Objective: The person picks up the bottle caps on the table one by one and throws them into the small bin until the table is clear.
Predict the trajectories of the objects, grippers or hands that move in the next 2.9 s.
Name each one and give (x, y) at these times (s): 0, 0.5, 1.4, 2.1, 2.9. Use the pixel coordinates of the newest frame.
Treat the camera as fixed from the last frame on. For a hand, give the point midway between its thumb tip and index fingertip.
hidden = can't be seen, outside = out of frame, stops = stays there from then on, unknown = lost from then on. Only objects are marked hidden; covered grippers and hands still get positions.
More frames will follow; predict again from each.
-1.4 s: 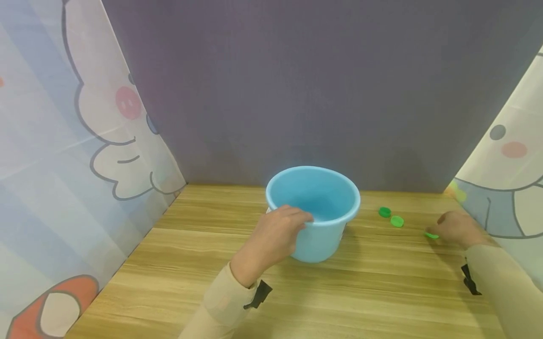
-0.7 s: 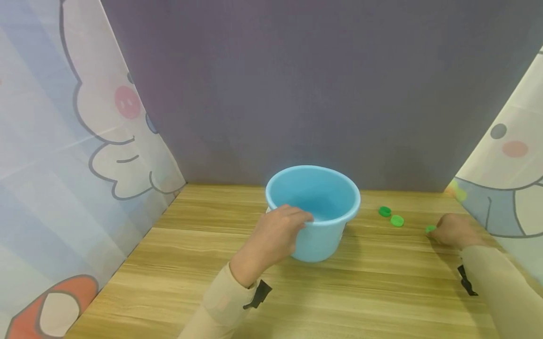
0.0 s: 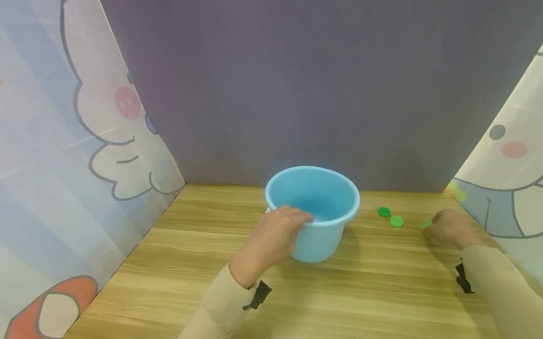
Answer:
light green bottle cap: hidden hidden (404, 212) (391, 211) (367, 205)

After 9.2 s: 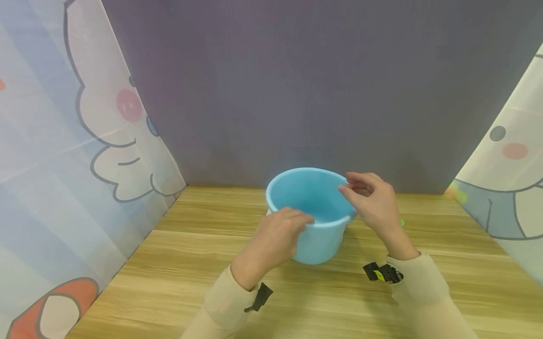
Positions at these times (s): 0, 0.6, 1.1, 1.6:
right hand: (345, 183) (358, 186) (370, 188) (379, 191)

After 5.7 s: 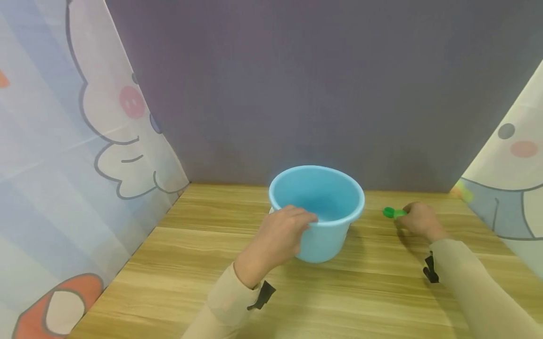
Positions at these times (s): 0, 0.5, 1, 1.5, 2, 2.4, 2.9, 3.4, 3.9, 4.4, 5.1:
light green bottle cap: (400, 214) (398, 211) (393, 210) (389, 209) (382, 207) (370, 207) (367, 207) (368, 201) (370, 195) (374, 189) (375, 186)
right hand: (409, 221) (406, 216) (398, 213) (395, 212) (388, 210) (375, 210) (367, 208) (368, 202) (375, 196) (380, 190) (380, 186)

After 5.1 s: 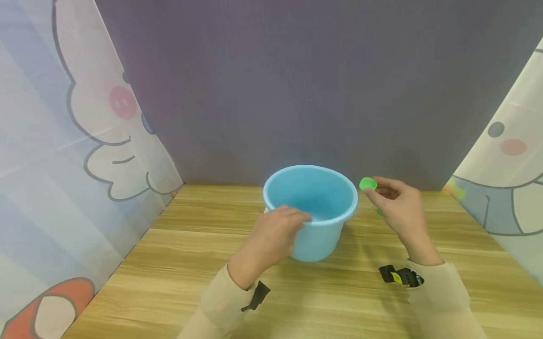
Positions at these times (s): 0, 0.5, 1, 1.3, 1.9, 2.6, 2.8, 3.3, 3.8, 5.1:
light green bottle cap: (368, 185) (362, 184) (354, 186) (344, 182) (328, 180) (322, 176) hidden hidden hidden hidden
right hand: (374, 185) (367, 185) (357, 187) (348, 184) (332, 182) (325, 177) (326, 177) (334, 174) (348, 172) (376, 177)

